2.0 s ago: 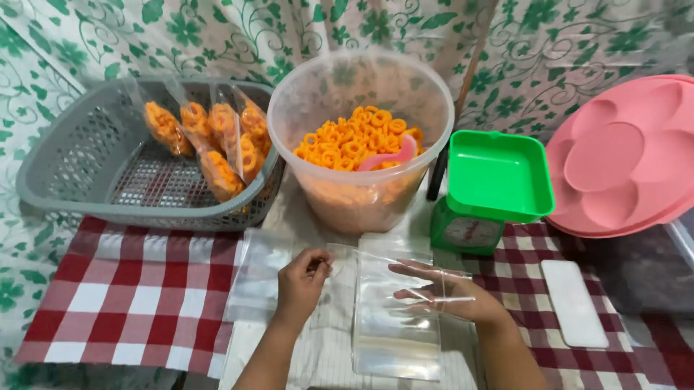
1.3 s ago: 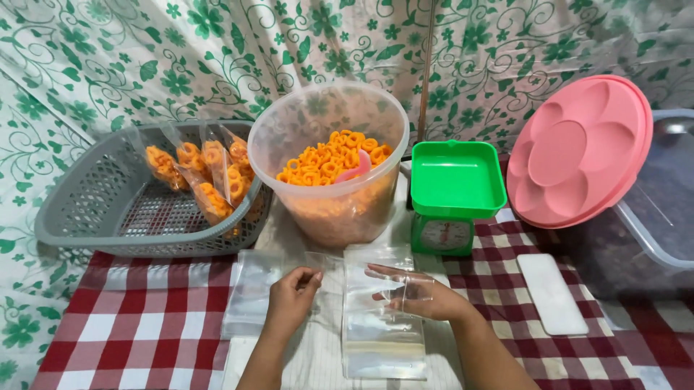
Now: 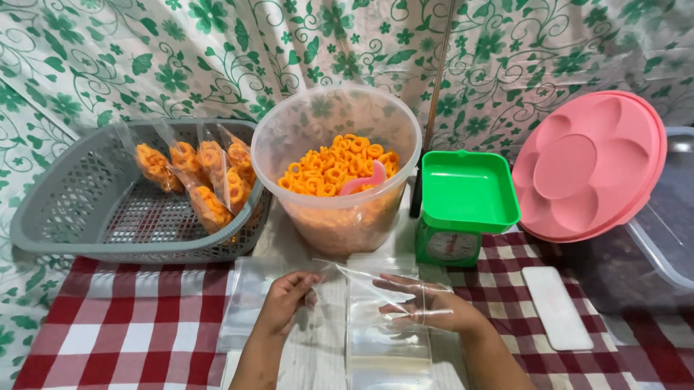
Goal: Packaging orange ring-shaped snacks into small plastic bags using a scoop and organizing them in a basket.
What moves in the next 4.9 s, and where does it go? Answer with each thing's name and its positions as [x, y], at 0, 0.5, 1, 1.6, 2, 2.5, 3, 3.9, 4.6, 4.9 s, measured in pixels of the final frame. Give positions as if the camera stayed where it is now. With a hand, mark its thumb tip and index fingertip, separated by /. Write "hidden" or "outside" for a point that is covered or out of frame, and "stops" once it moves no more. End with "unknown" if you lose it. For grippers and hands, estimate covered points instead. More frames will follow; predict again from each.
left hand: [310, 278]/[317, 278] [320, 271]/[324, 265] [319, 271]/[325, 262] [318, 291]/[319, 278] [321, 303]/[319, 286] [312, 285]/[319, 279] [313, 272]/[316, 276] [295, 282]/[308, 280] [314, 299]/[312, 304] [312, 302]/[309, 306]

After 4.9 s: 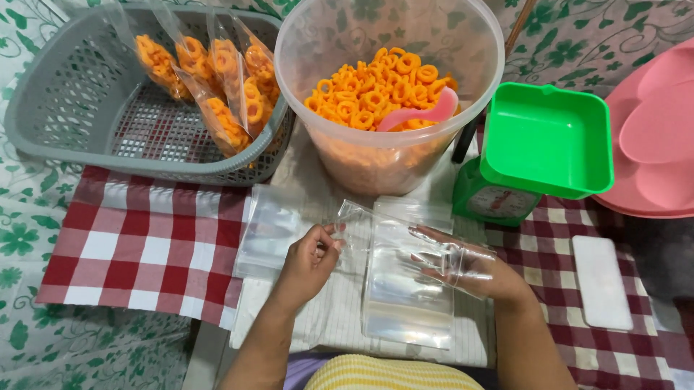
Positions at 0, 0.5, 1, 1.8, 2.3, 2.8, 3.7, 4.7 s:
small clear plastic bag: [415, 245] [413, 246] [412, 244] [408, 246] [409, 244] [402, 242] [363, 263] [358, 254]
left hand: [337, 244]/[333, 248] [336, 246]/[325, 254] [325, 227]/[330, 229] [326, 221]/[335, 215] [326, 228]/[335, 222] [370, 272]/[337, 226] [409, 285]/[403, 233] [411, 281]/[384, 224]
right hand: [444, 281]/[420, 232] [430, 277]/[418, 233] [433, 276]/[419, 229] [428, 277]/[412, 235] [442, 275]/[418, 233] [428, 268]/[409, 233] [398, 283]/[378, 260] [393, 289]/[385, 236]

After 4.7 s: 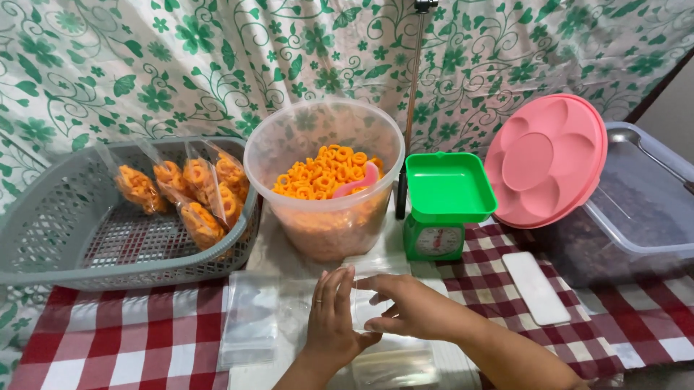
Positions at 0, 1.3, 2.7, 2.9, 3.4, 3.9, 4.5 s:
small clear plastic bag: [334, 305] [319, 297] [317, 295] [317, 296] [321, 303] [321, 301] [316, 298]
pink plastic scoop: [359, 182] [359, 182] [359, 182] [354, 186] [356, 186] [347, 184] [335, 160]
left hand: [384, 321]/[350, 274] [344, 314]/[304, 265] [343, 322]/[302, 265] [342, 326]/[303, 266] [345, 334]/[309, 270] [343, 334]/[306, 269] [340, 321]/[308, 269]
right hand: [369, 326]/[353, 284] [363, 194]/[365, 158] [369, 177]/[360, 163] [368, 173]/[359, 164] [380, 185]/[375, 167] [372, 170]/[369, 173] [365, 159]/[362, 166]

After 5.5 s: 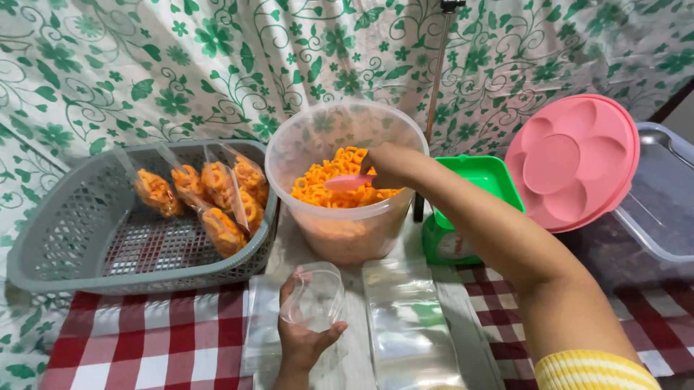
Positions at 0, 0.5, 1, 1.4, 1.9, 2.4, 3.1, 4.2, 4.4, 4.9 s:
pink plastic scoop: [352, 182] [344, 166] [344, 157] [321, 150] [344, 180] [336, 158] [346, 179] [318, 167] [323, 184] [324, 157]
left hand: [343, 321]/[306, 277] [332, 323]/[296, 278] [331, 321]/[291, 273] [331, 322]/[288, 278] [335, 319]/[305, 278] [333, 318]/[293, 272] stops
right hand: [378, 180]/[361, 174] [365, 165]/[362, 164] [371, 155]/[358, 152] [340, 144]/[340, 147] [360, 170]/[357, 166] [361, 155]/[358, 152] [366, 167]/[357, 166] [333, 160]/[333, 161] [335, 173]/[331, 172] [345, 151]/[336, 149]

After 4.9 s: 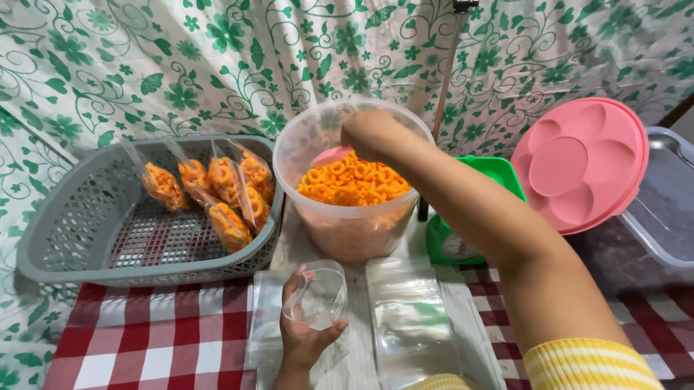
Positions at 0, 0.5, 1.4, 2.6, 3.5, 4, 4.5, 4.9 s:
small clear plastic bag: [317, 297] [312, 299] [312, 300] [306, 270] [298, 242] [307, 238] [308, 249] [309, 245]
pink plastic scoop: [334, 155] [347, 189] [354, 189] [363, 180] [347, 145] [326, 170] [341, 124] [352, 115]
left hand: [344, 320]/[305, 271] [339, 323]/[305, 277] [340, 322]/[304, 279] [333, 291]/[289, 237] [328, 245]/[282, 199] [335, 243]/[282, 198] [347, 236]/[285, 195] [338, 243]/[283, 205]
right hand: [355, 149]/[345, 147] [365, 177]/[350, 175] [371, 174]/[358, 178] [372, 171]/[374, 179] [361, 130]/[376, 137] [340, 155]/[351, 146] [312, 176]/[298, 168] [319, 168]/[306, 159]

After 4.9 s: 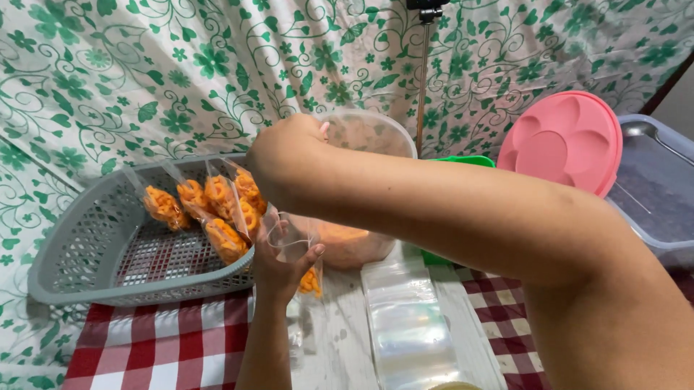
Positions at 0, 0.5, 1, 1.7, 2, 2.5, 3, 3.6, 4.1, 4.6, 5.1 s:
small clear plastic bag: [297, 253] [294, 264] [293, 273] [287, 272] [288, 272] [289, 271] [292, 270] [292, 267] [294, 259] [295, 256] [293, 261]
pink plastic scoop: [324, 128] [335, 165] [336, 194] [339, 200] [339, 200] [338, 204] [340, 201] [339, 195] [340, 173] [309, 184] [283, 217]
left hand: [323, 249]/[271, 218] [318, 273]/[266, 230] [318, 284]/[267, 237] [309, 283]/[266, 239] [309, 281]/[266, 237] [311, 280]/[268, 237] [315, 280]/[271, 236] [319, 275]/[266, 234] [327, 269]/[270, 227] [322, 258]/[266, 225] [325, 261]/[268, 228]
right hand: [297, 179]/[285, 172] [355, 151]/[356, 146] [354, 179]/[351, 180] [349, 187]/[355, 190] [353, 191]/[358, 196] [351, 199]/[360, 202] [349, 194]/[358, 199] [351, 188]/[357, 190] [355, 169]/[363, 168] [321, 174]/[338, 176] [306, 189]/[308, 200]

